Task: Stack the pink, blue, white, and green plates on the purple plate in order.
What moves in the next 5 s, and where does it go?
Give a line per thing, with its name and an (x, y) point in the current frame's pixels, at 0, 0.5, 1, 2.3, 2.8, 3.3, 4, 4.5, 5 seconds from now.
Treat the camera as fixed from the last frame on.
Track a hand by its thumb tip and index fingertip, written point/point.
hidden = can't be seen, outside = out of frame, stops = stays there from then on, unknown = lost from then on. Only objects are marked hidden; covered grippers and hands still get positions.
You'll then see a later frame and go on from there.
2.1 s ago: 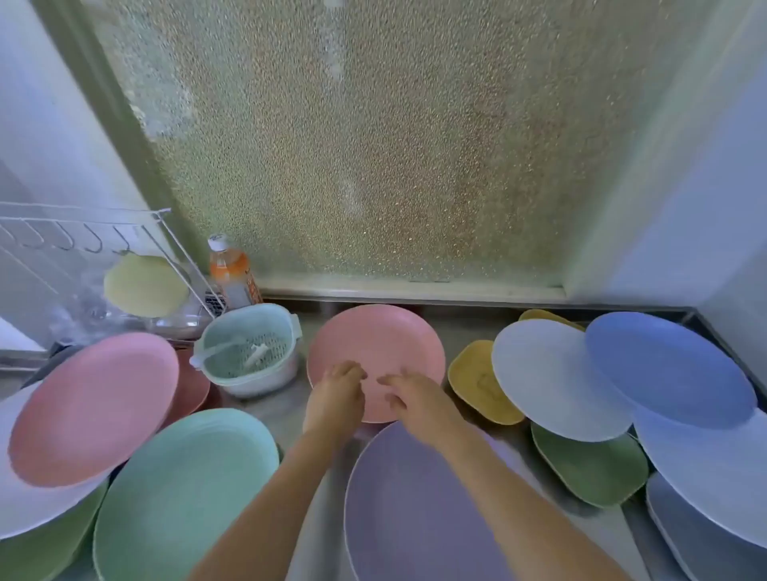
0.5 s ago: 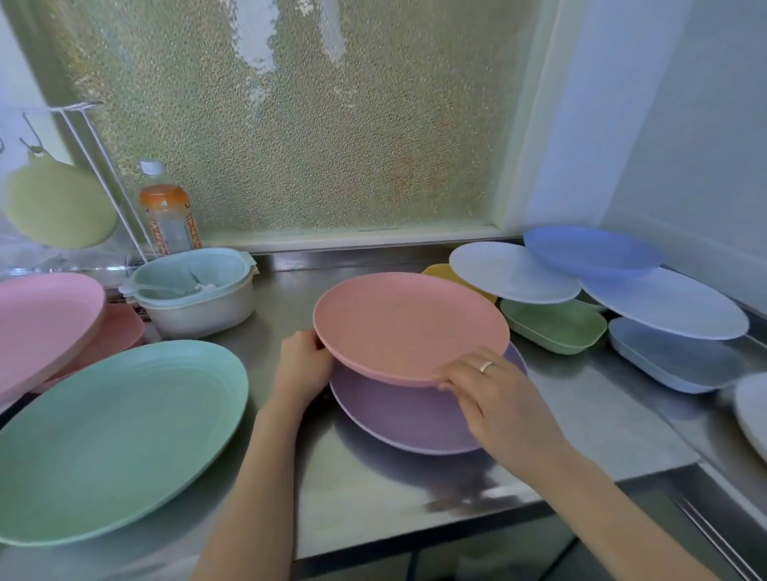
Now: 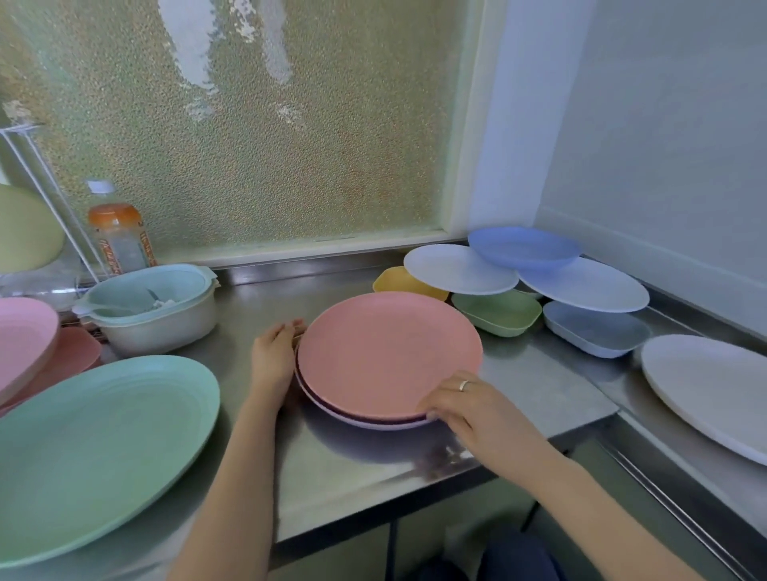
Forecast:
large pink round plate: (389, 355) (390, 351) (390, 407) stops
blue round plate: (524, 246) (524, 246) (524, 246) (437, 251) (399, 345) (396, 350) (413, 353) stops
off-white round plate: (713, 389) (713, 389) (713, 389) (713, 389) (713, 389) (713, 389) (713, 389) outside (516, 309)
left hand: (293, 324)/(311, 320) (309, 341)/(313, 318) (327, 340)/(323, 315) (329, 333)/(331, 308) (334, 333)/(326, 309) (324, 334)/(325, 312) (330, 323)/(335, 311) (566, 347)/(581, 345) (435, 297)/(439, 292)
right hand: (441, 407)/(421, 416) (412, 404)/(407, 411) (441, 345)/(435, 353) (452, 289)/(447, 291) (438, 392)/(426, 393) (430, 394)/(417, 398) (617, 381)/(634, 353) (679, 406)/(663, 386) (520, 380)/(481, 349)

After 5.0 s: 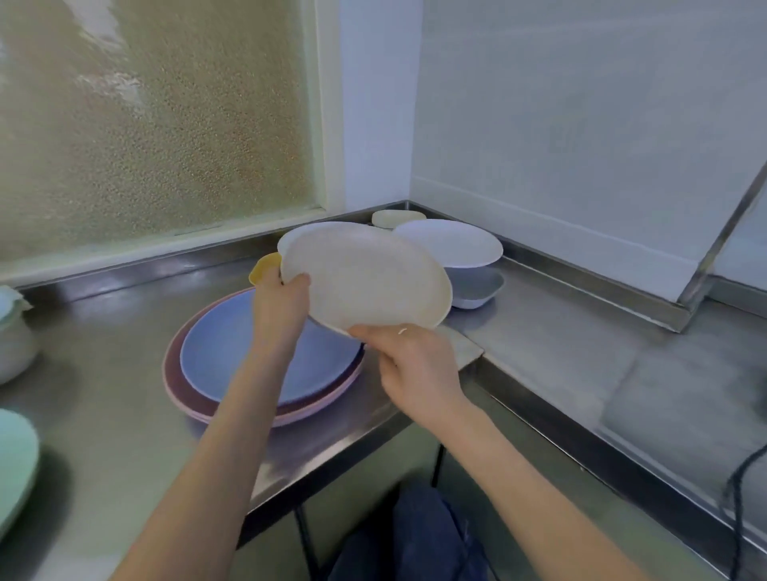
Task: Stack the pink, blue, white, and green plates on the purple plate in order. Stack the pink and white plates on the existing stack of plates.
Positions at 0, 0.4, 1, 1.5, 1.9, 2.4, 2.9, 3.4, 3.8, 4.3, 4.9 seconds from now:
off-white round plate: (366, 279) (265, 334) (261, 340) (210, 354) (210, 354) (210, 354) (210, 354) (210, 354) (210, 354) hidden hidden
mint green round plate: (14, 465) (14, 465) (14, 465) (14, 465) outside outside (185, 349) (177, 363) (18, 413) outside outside
left hand: (301, 279)/(307, 273) (177, 363)/(189, 359) (168, 370)/(187, 334) (44, 399)/(48, 379) (49, 476)/(24, 484) (48, 386)/(43, 366) (243, 385)/(250, 363) (109, 395)/(76, 367) outside outside outside
right hand: (387, 347)/(349, 324) (300, 383)/(255, 373) (345, 330)/(339, 296) (291, 317)/(293, 295) (296, 315)/(291, 300) (292, 321)/(292, 299) (297, 318)/(286, 301) (299, 313)/(284, 296) (211, 336)/(202, 318) (216, 329)/(208, 320) (210, 332)/(191, 335)

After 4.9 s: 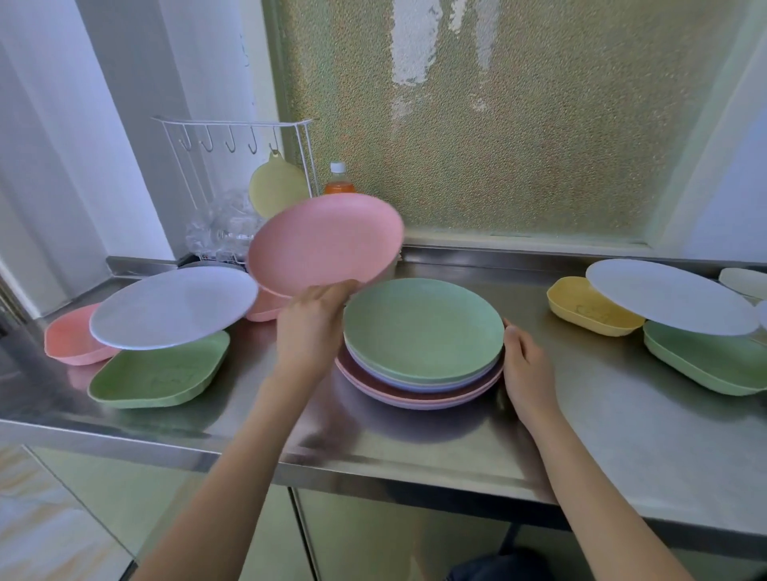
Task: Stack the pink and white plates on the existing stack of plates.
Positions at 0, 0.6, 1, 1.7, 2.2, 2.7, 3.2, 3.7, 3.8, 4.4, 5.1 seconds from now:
smaller pink round plate: (325, 244) (430, 315) (423, 325) (423, 323) (425, 322) (424, 321) (424, 321) (424, 321) (424, 321) hidden hidden
white round plate: (174, 307) (174, 307) (174, 307) (174, 307) (174, 307) (174, 306) (240, 274) (431, 318) (431, 319) (424, 322) (498, 322)
left hand: (339, 306)/(353, 288) (400, 363)/(430, 356) (403, 359)/(431, 355) (393, 364)/(430, 355) (388, 389)/(415, 381) (233, 327)/(223, 309) (263, 304)/(274, 286) (415, 359)/(435, 350) (415, 361)/(437, 348) (419, 366)/(426, 334) (423, 309)/(440, 310)
right hand: (513, 327)/(493, 322) (513, 329)/(491, 331) (515, 328)/(496, 325) (501, 325)/(503, 303) (494, 327)/(504, 300) (500, 321)/(505, 302) (495, 325)/(504, 302) (505, 324)/(494, 307) (512, 322)/(492, 309) (503, 328)/(502, 303) (584, 325)/(576, 308)

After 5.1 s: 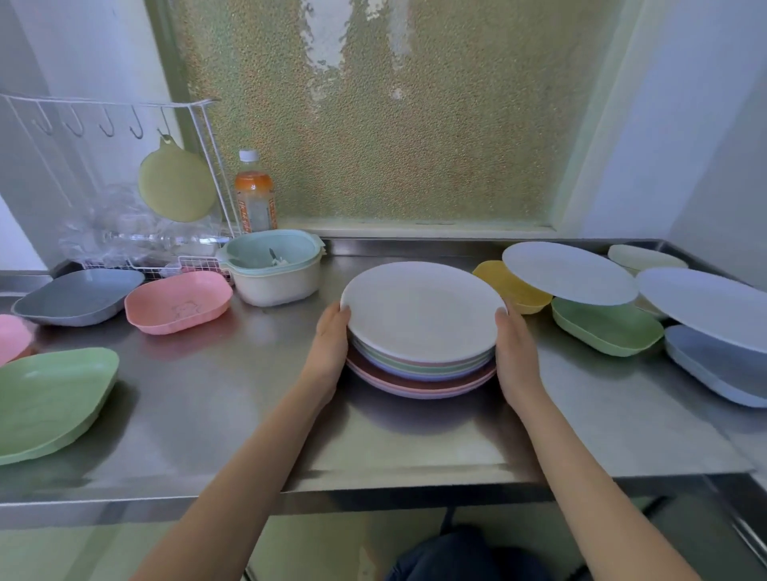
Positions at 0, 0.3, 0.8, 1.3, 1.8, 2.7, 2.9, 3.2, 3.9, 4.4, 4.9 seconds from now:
white round plate: (423, 311) (455, 310) (455, 310) (455, 310) hidden hidden hidden hidden hidden hidden hidden
white round plate: (569, 272) (565, 266) (566, 264) (466, 287) (458, 307) (443, 310) (443, 310) (443, 310) hidden hidden hidden
white round plate: (707, 307) (707, 307) (707, 307) (707, 307) (707, 307) (730, 305) (732, 299) (640, 244) (469, 297) (458, 303) (368, 317)
left hand: (348, 306)/(366, 305) (385, 298)/(405, 309) (385, 286)/(402, 293) (385, 287)/(405, 289) (385, 288)/(407, 297) (649, 329)/(647, 326) (650, 312)/(640, 319) (577, 219)/(549, 221) (385, 297)/(368, 261) (379, 288)/(396, 289) (275, 310)/(296, 310)
right hand: (501, 308)/(494, 291) (578, 286)/(577, 262) (594, 289)/(571, 277) (517, 331)/(489, 318) (496, 358)/(470, 342) (670, 320)/(658, 313) (695, 321)/(678, 298) (638, 291)/(612, 263) (479, 351)/(457, 335) (533, 298)/(537, 279) (449, 309)/(452, 285)

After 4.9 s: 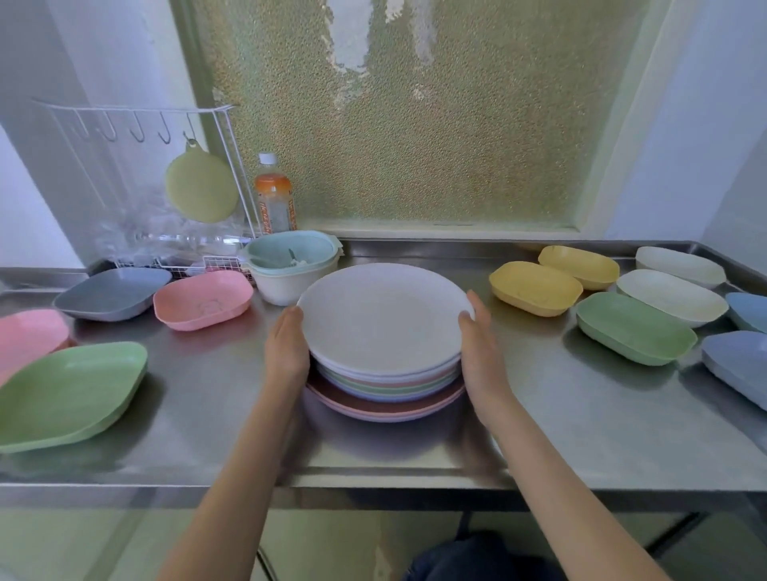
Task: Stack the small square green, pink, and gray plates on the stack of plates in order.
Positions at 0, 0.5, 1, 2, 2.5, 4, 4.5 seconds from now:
white round plate: (385, 317) (313, 370) stops
small green square plate: (66, 395) (66, 395) (75, 362) (317, 352) stops
small pink square plate: (204, 300) (204, 300) (204, 300) (204, 300) (209, 296) (316, 307) (316, 307)
small pink square plate: (26, 339) (26, 339) (26, 339) (26, 339) (26, 339) (26, 339) (15, 358)
left hand: (293, 309)/(314, 309) (151, 338)/(158, 345) (129, 392)/(143, 405) (241, 300)/(245, 279) (208, 316)/(215, 322) (69, 357)/(79, 341) (89, 355)/(86, 371)
right hand: (466, 311)/(470, 287) (419, 301)/(418, 288) (419, 310)/(409, 299) (416, 313)/(394, 309) (417, 313)/(395, 312) (415, 313)/(392, 321) (417, 314)/(394, 315)

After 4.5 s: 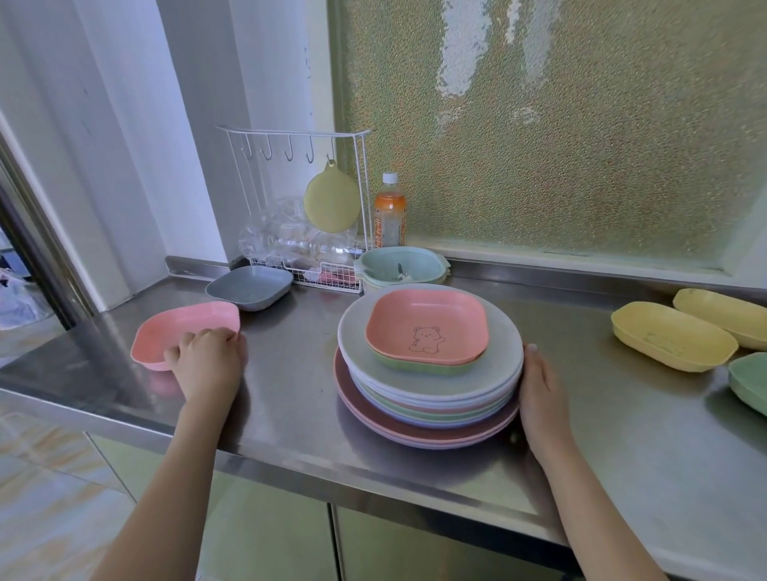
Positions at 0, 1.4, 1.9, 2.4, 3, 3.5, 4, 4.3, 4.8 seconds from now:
small pink square plate: (183, 332) (430, 335) stops
small gray square plate: (249, 286) (249, 286) (249, 286) (247, 286) (304, 242) (435, 309) (429, 317) stops
left hand: (234, 338)/(227, 351) (328, 315)/(345, 305) unknown
right hand: (534, 346)/(505, 343) (550, 338)/(534, 313) (243, 290)/(227, 269) (263, 314)/(251, 306) (316, 283)/(322, 273) (459, 347)/(474, 342) (502, 298)/(498, 294) (517, 334)/(508, 324) (662, 345)/(635, 338)

